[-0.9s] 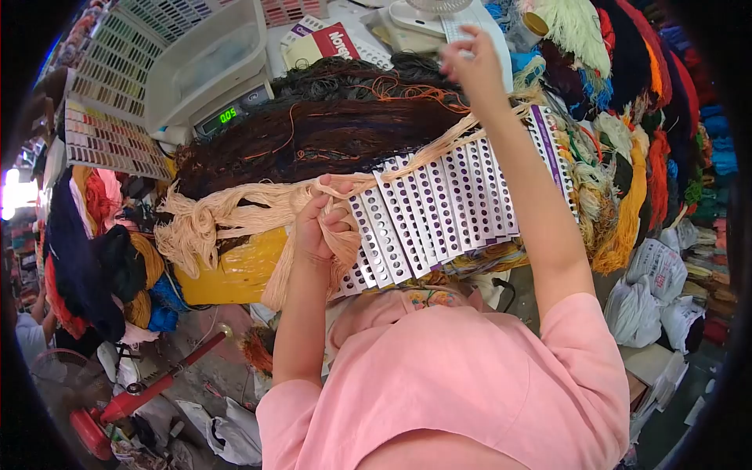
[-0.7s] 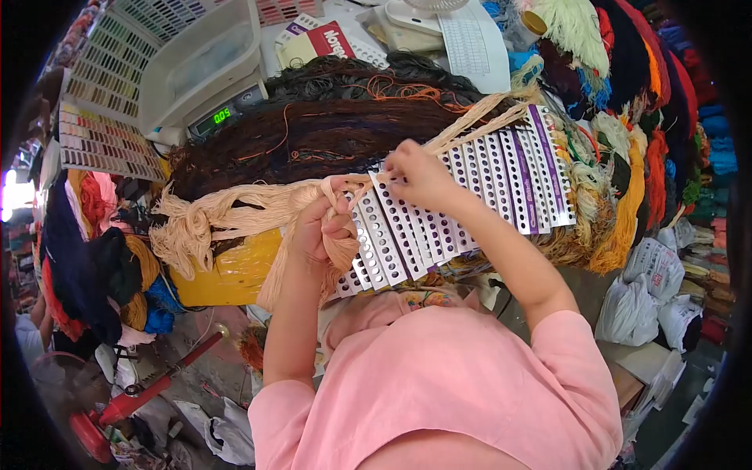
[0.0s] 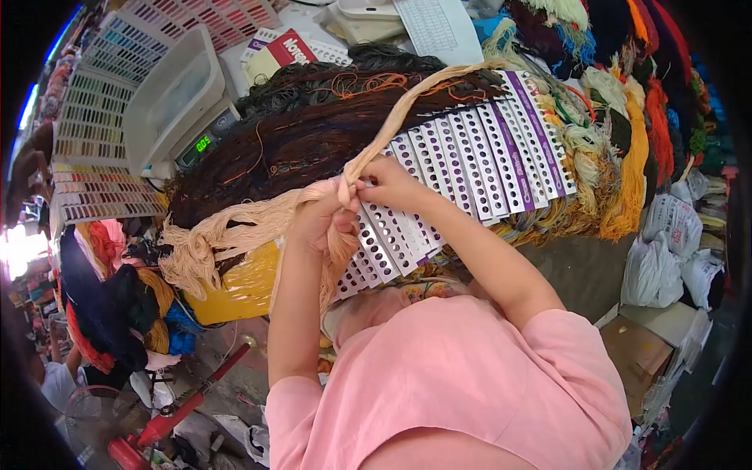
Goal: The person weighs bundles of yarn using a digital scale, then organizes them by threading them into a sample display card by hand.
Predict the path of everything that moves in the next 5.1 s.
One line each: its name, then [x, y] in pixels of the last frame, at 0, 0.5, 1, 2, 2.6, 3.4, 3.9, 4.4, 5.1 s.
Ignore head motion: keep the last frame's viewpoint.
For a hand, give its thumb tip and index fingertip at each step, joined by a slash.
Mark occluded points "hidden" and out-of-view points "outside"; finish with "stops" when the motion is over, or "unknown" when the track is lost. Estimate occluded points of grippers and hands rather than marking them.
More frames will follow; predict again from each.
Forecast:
thick peach yarn bundle: [333, 235] [237, 269] [310, 218] [273, 303] [271, 311] [285, 309] [226, 340] [310, 206] [331, 216]
thin peach yarn strand: [397, 115] [270, 201] [275, 207] hidden hidden hidden hidden hidden hidden
thin peach yarn strand: hidden hidden hidden hidden [288, 261] [320, 245] [570, 44] [432, 98] [436, 114]
left hand: [346, 191]/[355, 185] [176, 230]/[188, 221] [333, 186]/[339, 191] [230, 287]/[252, 263] [231, 292]/[255, 271] [229, 278]/[239, 286] [181, 327]/[186, 339] [371, 182]/[370, 187] [341, 178]/[343, 178]
right hand: [357, 188]/[350, 180] [364, 188]/[356, 184] [359, 173]/[356, 169] [303, 278]/[299, 278] [316, 261]/[312, 261] [360, 186]/[355, 192] [666, 66]/[656, 58] [382, 172]/[384, 163] [386, 186]/[381, 167]

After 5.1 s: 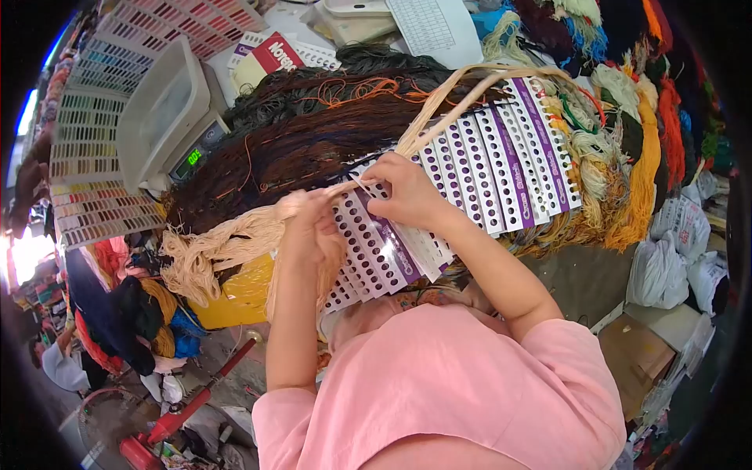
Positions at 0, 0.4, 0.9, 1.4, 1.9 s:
thick peach yarn bundle: [320, 235] [316, 251] [330, 238] [236, 280] [311, 218]
thin peach yarn strand: [429, 123] [435, 124] [396, 126] [272, 210] [268, 213]
left hand: [329, 195]/[332, 195] [311, 210]/[316, 195] [349, 200]/[354, 194] [168, 240]/[178, 244] [338, 192]/[344, 192]
right hand: [376, 203]/[370, 182] [377, 186]/[375, 172] [369, 189]/[362, 186] [366, 194]/[359, 188] [362, 180]/[357, 184]

